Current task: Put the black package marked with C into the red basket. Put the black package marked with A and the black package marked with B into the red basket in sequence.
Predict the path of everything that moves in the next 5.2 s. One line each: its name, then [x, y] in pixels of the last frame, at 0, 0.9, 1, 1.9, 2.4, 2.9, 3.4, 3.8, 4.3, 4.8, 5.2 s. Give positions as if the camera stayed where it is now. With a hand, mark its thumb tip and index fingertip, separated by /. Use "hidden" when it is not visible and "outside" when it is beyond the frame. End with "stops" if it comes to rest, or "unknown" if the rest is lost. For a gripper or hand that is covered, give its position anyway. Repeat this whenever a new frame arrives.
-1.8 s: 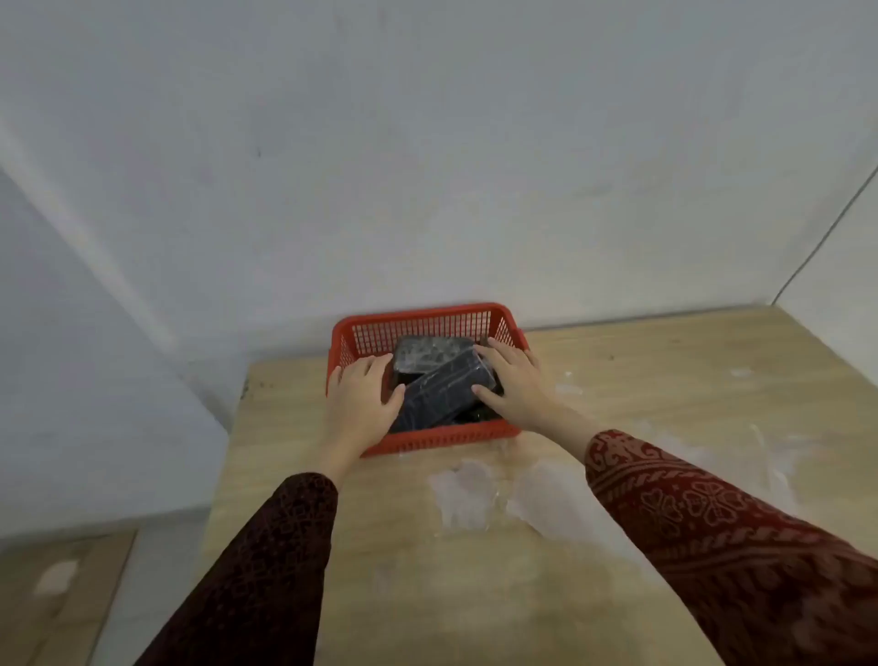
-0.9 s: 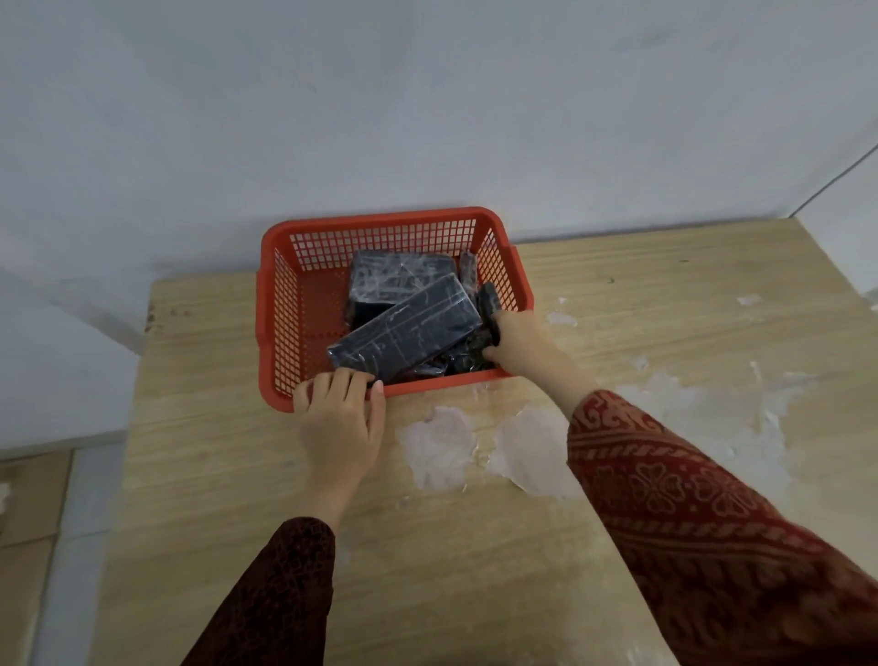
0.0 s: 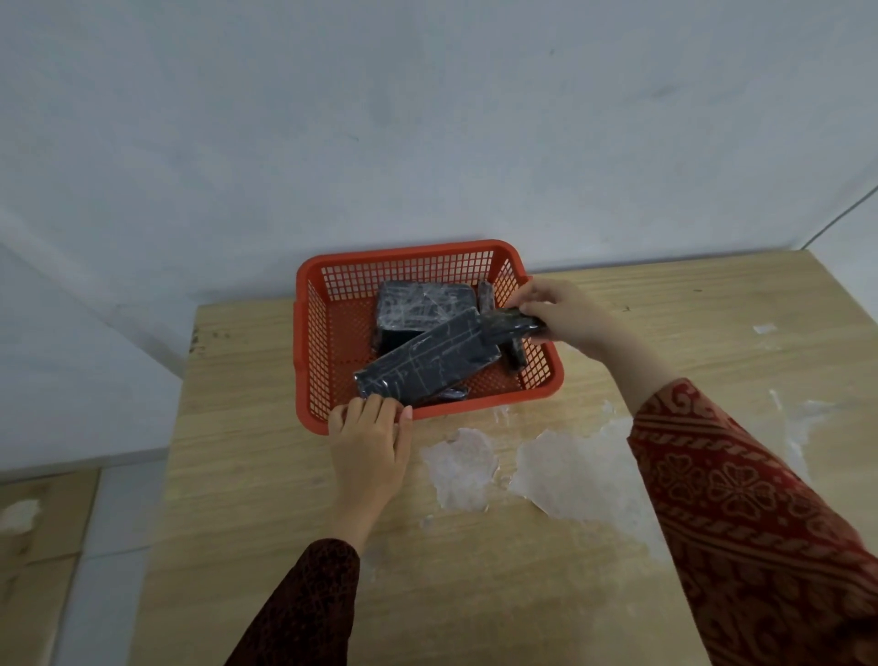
small thick black package marked C: [509, 325] [433, 328] [397, 303] [344, 317] stops
small black package marked A: hidden hidden hidden hidden hidden [438, 369] [438, 369] [438, 369] [427, 368] [402, 357] [344, 342]
long black package marked A: [428, 358] [428, 358] [428, 358] [428, 358] [428, 358] [472, 342] [588, 467] [569, 489] stops
left hand: [400, 406]/[393, 415] [354, 371]/[358, 359] [314, 349]/[312, 330] [308, 346]/[288, 308] [307, 349]/[287, 311] [360, 363]/[360, 347] [417, 408]/[406, 419] [415, 408]/[405, 420] [415, 402]/[406, 416] [360, 373]/[358, 354] [305, 346]/[288, 315]
right hand: [520, 307]/[509, 307] [425, 318]/[426, 315] [398, 307]/[402, 296] [350, 330]/[344, 294] [441, 390]/[401, 332] [500, 403]/[520, 332] [563, 499]/[611, 476] [522, 418]/[527, 390] [446, 367]/[423, 351] [400, 363]/[401, 353] [351, 341]/[347, 328]

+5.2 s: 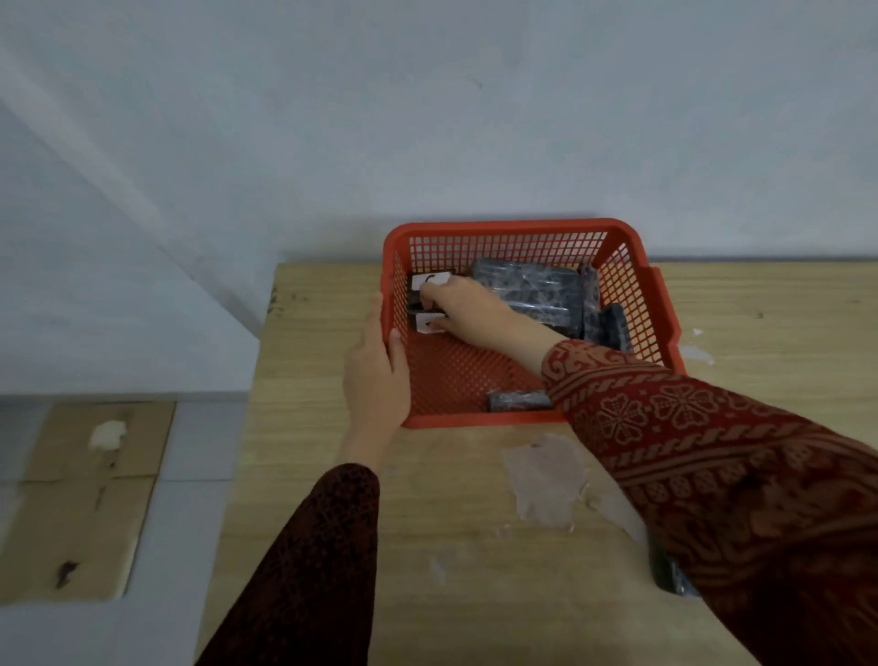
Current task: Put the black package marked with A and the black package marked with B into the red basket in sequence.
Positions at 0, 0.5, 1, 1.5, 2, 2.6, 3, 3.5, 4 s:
slim black package marked A: [520, 401] [520, 401] [519, 400] [479, 356] [431, 355] [433, 352] [446, 350] stops
flat black package with large C label: [617, 328] [617, 328] [617, 328] [617, 328] [617, 328] [617, 328] [617, 328] [619, 317] [620, 304]
left hand: [394, 329]/[377, 291] [393, 331]/[374, 291] [394, 333]/[374, 294] [393, 331]/[374, 292] [393, 331]/[374, 292] [393, 329]/[375, 291] [393, 331]/[381, 298] [428, 352]/[429, 341] [440, 368]/[439, 369]
right hand: [437, 323]/[434, 308] [433, 318]/[432, 310] [521, 401]/[513, 387] [464, 349]/[466, 350] [433, 351]/[431, 334] [446, 368]/[435, 339] [555, 343]/[560, 307] [607, 354]/[604, 304] [620, 326]/[630, 301]

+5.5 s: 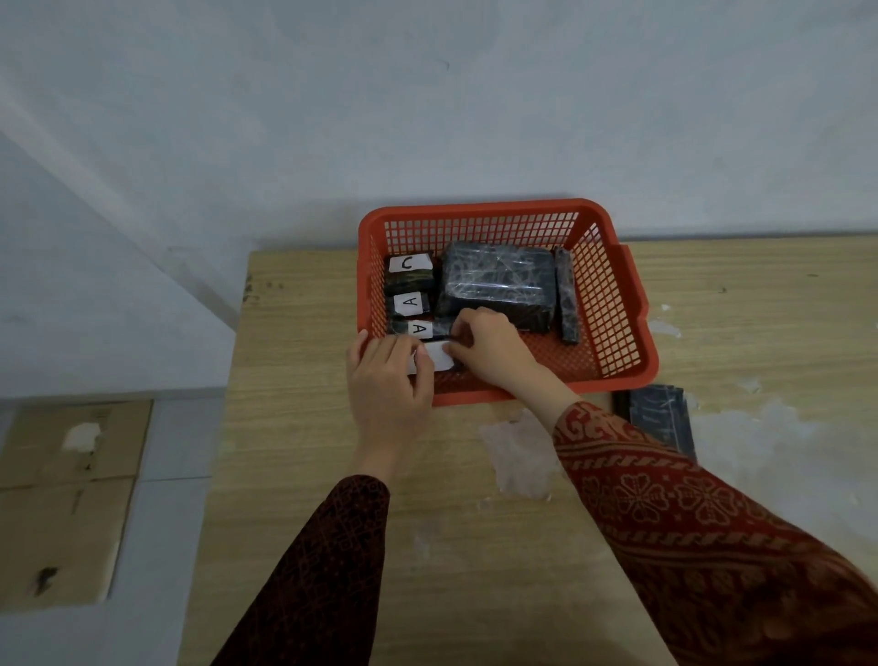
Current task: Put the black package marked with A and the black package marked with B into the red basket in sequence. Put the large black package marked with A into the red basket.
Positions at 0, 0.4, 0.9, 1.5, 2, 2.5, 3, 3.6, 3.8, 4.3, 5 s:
thin black package marked B: [567, 295] [568, 289] [586, 285] [463, 384] stops
large black package marked A: [498, 284] [498, 284] [498, 284] [498, 284] [498, 284] [503, 285] [537, 273] [518, 318] [506, 353] [536, 366] [540, 270]
left hand: [416, 348]/[420, 353] [416, 349]/[419, 357] [407, 348]/[401, 332] [377, 345]/[352, 308] [380, 344]/[353, 307] [468, 305]/[445, 272] [488, 252]/[467, 241] [456, 308]/[443, 293] [465, 306]/[454, 289] [487, 335]/[489, 318] [519, 300]/[467, 261]
right hand: [451, 342]/[460, 334] [562, 332]/[572, 304] [586, 308]/[604, 302] [479, 386]/[490, 376] [490, 332]/[493, 306] [524, 330]/[560, 280] [566, 311]/[591, 229] [574, 335]/[562, 329] [565, 376]/[550, 329] [583, 323]/[578, 302] [586, 295]/[602, 266]

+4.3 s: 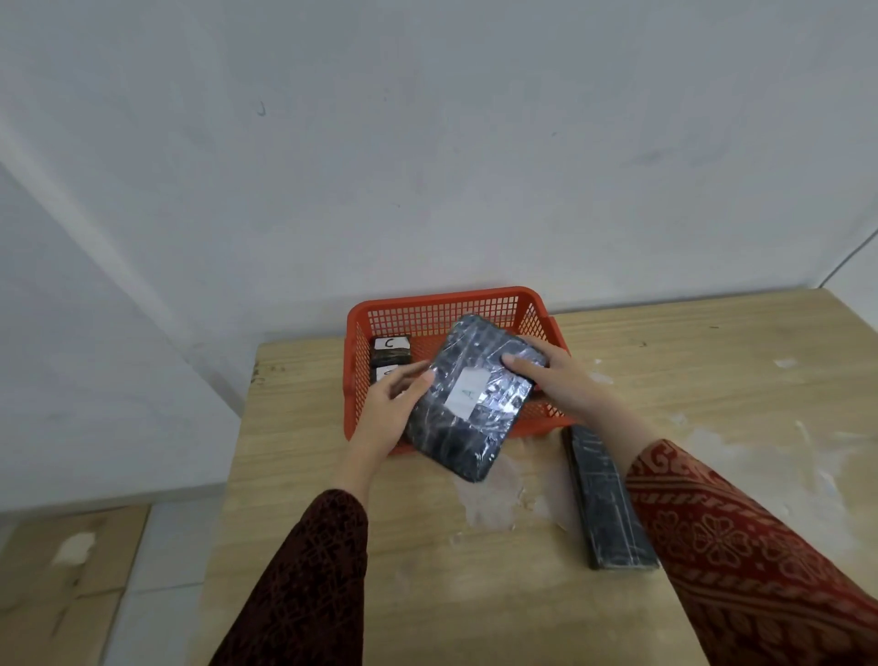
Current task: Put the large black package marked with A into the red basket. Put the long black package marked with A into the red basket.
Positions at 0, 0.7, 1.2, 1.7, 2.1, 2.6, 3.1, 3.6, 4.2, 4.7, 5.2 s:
large black package marked A: [471, 395] [481, 334] stops
long black package marked A: [608, 496] [608, 496] [608, 496] [608, 496] [604, 485] [712, 480] [585, 408] [492, 458] [525, 403] [488, 370] [491, 378]
left hand: [432, 375]/[433, 363] [466, 357]/[426, 333] [479, 360]/[442, 329] [508, 364]/[503, 334] [571, 477]/[608, 454] [678, 461]/[662, 430] [520, 390]/[498, 366] [484, 387]/[498, 356] [473, 429]/[468, 416] [448, 383]/[434, 372] [464, 409]/[441, 377]
right hand: [500, 360]/[497, 347] [519, 350]/[531, 329] [510, 346]/[518, 324] [585, 439]/[592, 408] [582, 546]/[624, 498] [821, 498]/[769, 486] [637, 403]/[634, 397] [526, 427]/[529, 382] [565, 388]/[583, 376] [533, 377]/[554, 364] [528, 383]/[538, 365]

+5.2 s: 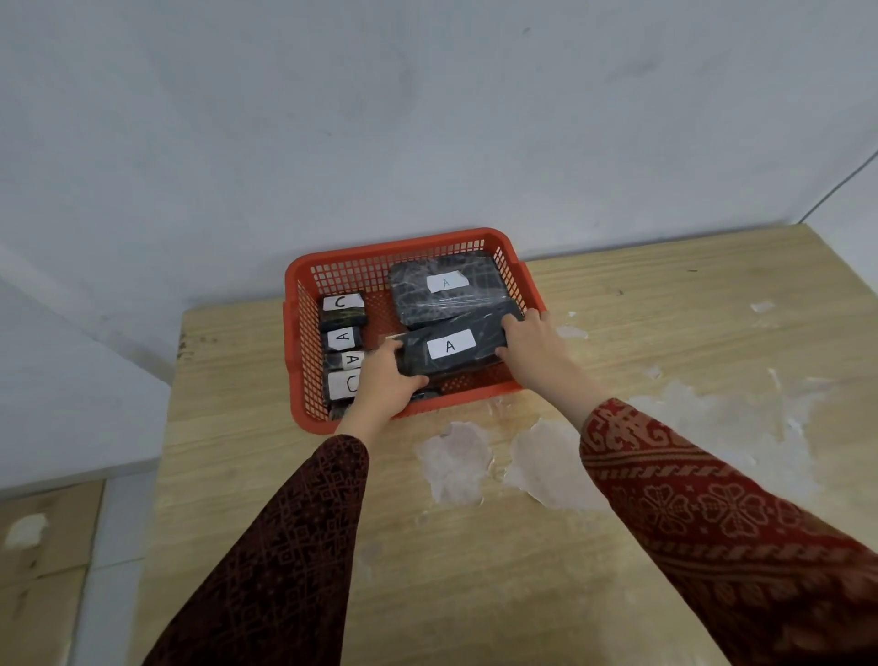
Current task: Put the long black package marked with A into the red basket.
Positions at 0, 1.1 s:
left hand: [428, 380]/[401, 344] [442, 371]/[427, 384]
right hand: [499, 348]/[510, 326] [454, 374]/[477, 356]

